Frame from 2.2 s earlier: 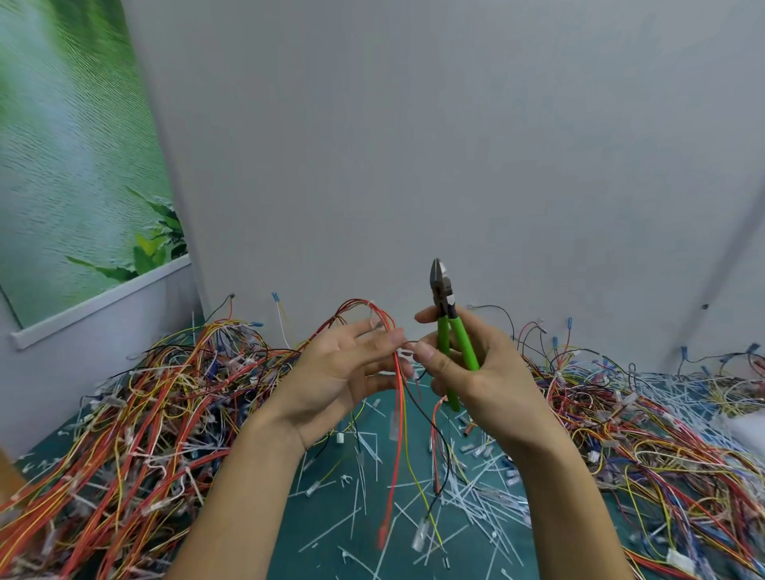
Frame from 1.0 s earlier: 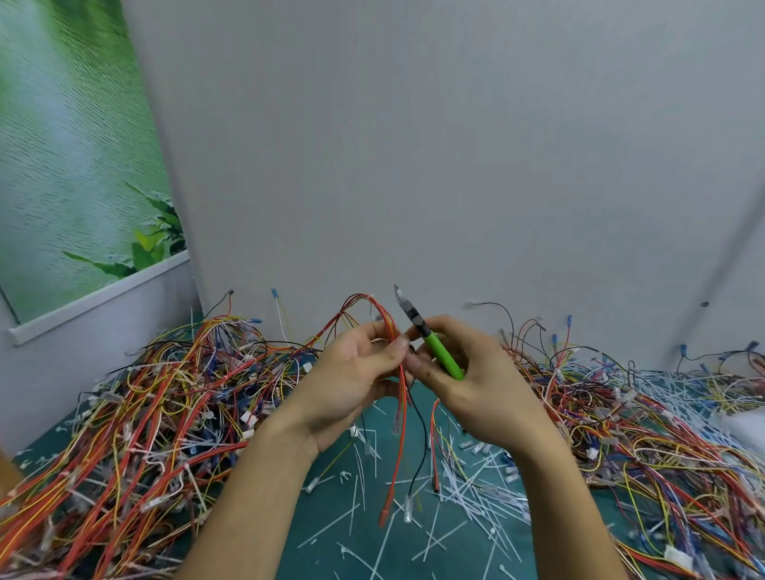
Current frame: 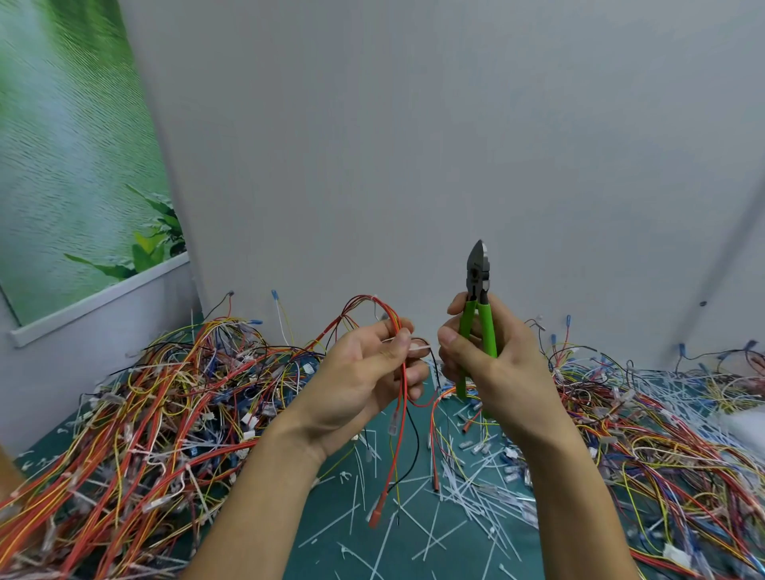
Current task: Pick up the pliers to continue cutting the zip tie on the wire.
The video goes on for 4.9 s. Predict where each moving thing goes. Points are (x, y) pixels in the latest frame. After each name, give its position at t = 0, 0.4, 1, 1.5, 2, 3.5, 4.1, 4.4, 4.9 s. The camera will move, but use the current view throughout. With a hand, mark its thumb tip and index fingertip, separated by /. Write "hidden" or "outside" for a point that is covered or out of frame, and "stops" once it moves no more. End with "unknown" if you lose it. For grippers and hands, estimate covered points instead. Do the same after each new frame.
green-handled cutting pliers: (477, 311) (462, 318) (498, 308) (453, 369) (434, 373) (422, 359) (417, 356) (414, 353) (410, 357)
red multicolor wire harness: (375, 307) (375, 304) (373, 306) (351, 282) (353, 281) (357, 285) (356, 286) stops
left hand: (415, 337)/(420, 332) (409, 340)/(422, 338) (415, 332)/(419, 336) (373, 306)/(389, 289) (379, 307)/(391, 281) (385, 309)/(398, 281) (382, 305)/(405, 300) (379, 300)/(406, 294) (372, 308)/(406, 297)
right hand: (444, 331)/(449, 315) (437, 332)/(439, 325) (460, 315)/(463, 305) (438, 383)/(423, 384) (418, 381)/(407, 391) (401, 369)/(412, 387) (394, 372)/(402, 384) (386, 364)/(401, 378) (383, 378)/(394, 385)

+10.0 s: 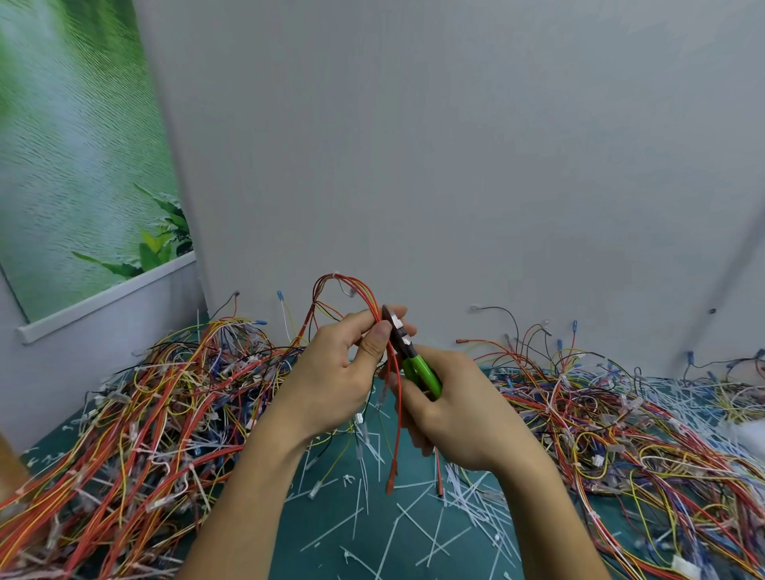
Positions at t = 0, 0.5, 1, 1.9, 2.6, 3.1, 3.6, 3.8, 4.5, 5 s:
green-handled cutting pliers: (412, 361) (411, 361) (409, 361) (408, 360) (414, 360) (425, 368) (425, 363) (424, 363) (442, 374) (449, 369)
left hand: (385, 323)/(406, 310) (385, 324)/(406, 309) (384, 321)/(405, 309) (387, 322)/(399, 325) (384, 320)/(375, 351) (390, 317)/(397, 341) (381, 308)/(412, 302) (381, 304)/(409, 291) (398, 312)/(418, 286) (365, 290)/(385, 282)
right hand: (396, 373)/(403, 392) (390, 381)/(394, 388) (392, 379)/(394, 387) (389, 379)/(397, 389) (394, 373)/(401, 387) (405, 397)/(411, 401) (411, 388)/(410, 401) (413, 383)/(405, 397) (447, 420)/(410, 403) (446, 420)/(393, 363)

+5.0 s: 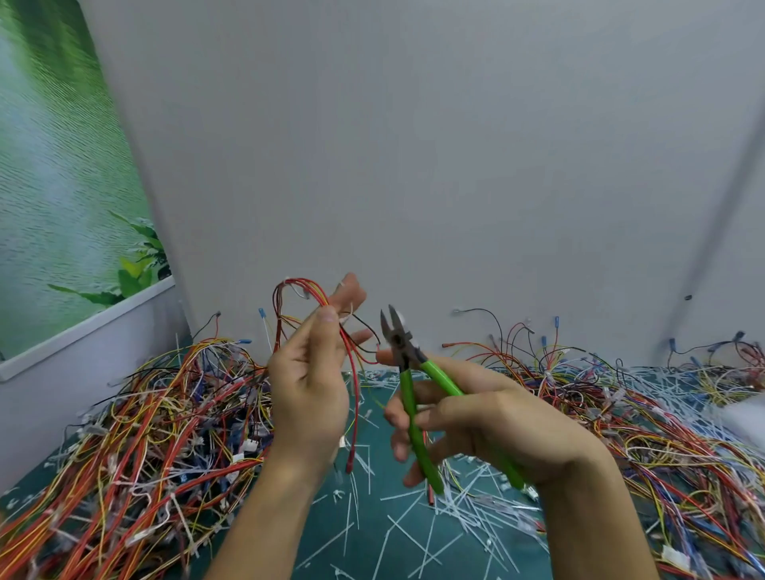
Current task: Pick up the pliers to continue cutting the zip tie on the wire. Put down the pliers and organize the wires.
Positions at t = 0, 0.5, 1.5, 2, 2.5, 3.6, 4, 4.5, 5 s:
green-handled cutting pliers: (421, 378) (405, 394) (397, 381) (444, 322) (396, 454) (407, 492) stops
red multicolor wire harness: (316, 293) (331, 295) (341, 296) (323, 297) (312, 325) (346, 323) (353, 322) (354, 327) (355, 343)
left hand: (329, 305)/(354, 295) (349, 313)/(378, 289) (352, 317)/(384, 297) (331, 311)/(368, 306) (306, 303)/(322, 343) (351, 331)/(386, 340) (360, 337)/(398, 333) (363, 349)/(401, 359) (307, 314)/(325, 309)
right hand: (417, 430)/(364, 376) (402, 429)/(368, 405) (379, 397)/(399, 418) (410, 319)/(419, 345) (403, 467)/(414, 466) (393, 344)/(381, 352) (377, 357)/(368, 369) (376, 363)/(363, 379) (406, 359)/(440, 375)

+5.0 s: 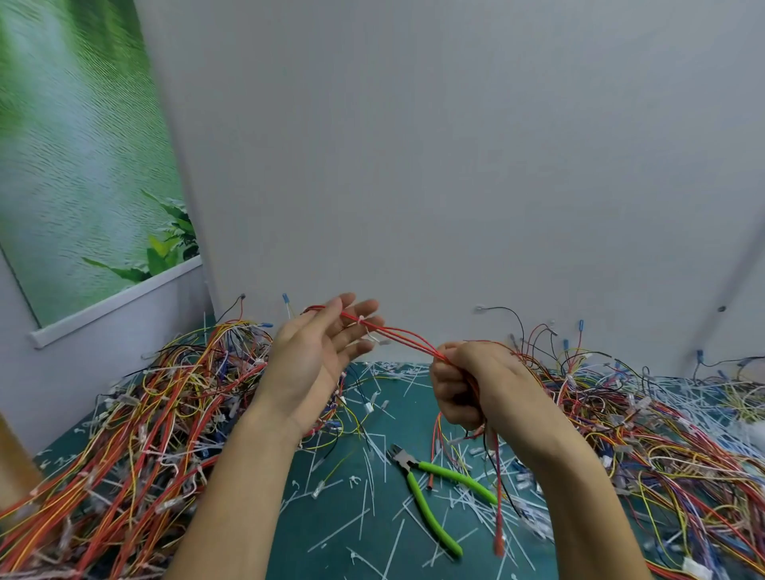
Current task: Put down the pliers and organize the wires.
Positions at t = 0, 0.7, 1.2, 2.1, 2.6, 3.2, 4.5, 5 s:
red multicolor wire harness: (386, 331) (403, 292) (390, 291) (419, 320) (405, 343) (480, 281) (376, 257) (410, 312)
left hand: (338, 300)/(355, 296) (355, 288)/(382, 290) (301, 285)/(311, 274) (352, 334)/(391, 307) (379, 346)/(399, 317) (381, 410)/(381, 339) (334, 295)/(349, 292) (338, 302)/(356, 280)
right hand: (438, 350)/(472, 369) (544, 292)/(508, 305) (585, 295)/(545, 301) (482, 318)/(467, 342) (375, 389)/(399, 359) (470, 320)/(469, 330) (474, 327)/(472, 312) (555, 295)/(530, 298)

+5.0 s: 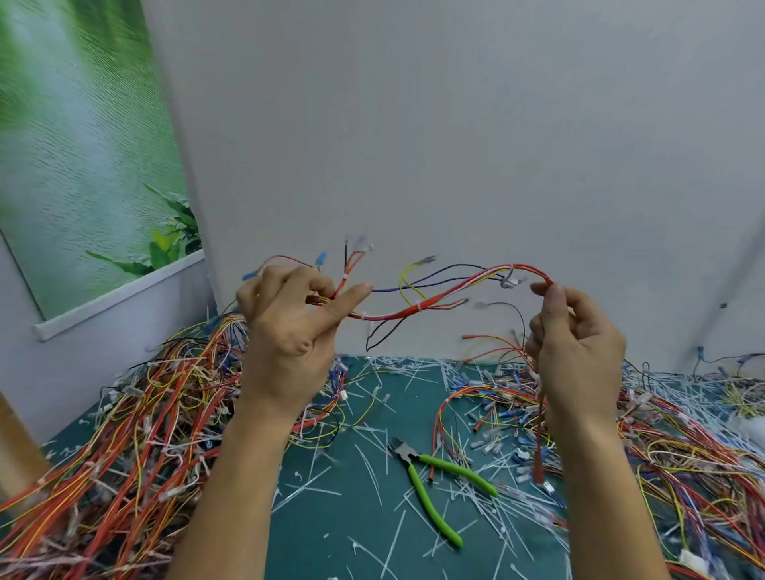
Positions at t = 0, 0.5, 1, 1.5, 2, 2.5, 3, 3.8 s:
red multicolor wire harness: (412, 306) (410, 286) (405, 285) (384, 242) (371, 152) (414, 230) (406, 191) (424, 228)
left hand: (341, 296)/(359, 274) (310, 283)/(321, 265) (312, 291)/(280, 270) (309, 283)/(332, 312) (314, 204)/(319, 214) (294, 194)/(314, 179) (367, 228)/(383, 261) (431, 324)/(437, 315)
right hand: (557, 290)/(532, 292) (601, 277)/(582, 279) (577, 280)/(560, 280) (502, 313)/(523, 323) (462, 273)/(509, 281) (552, 193)/(574, 211) (480, 240)/(487, 250) (415, 277)/(428, 302)

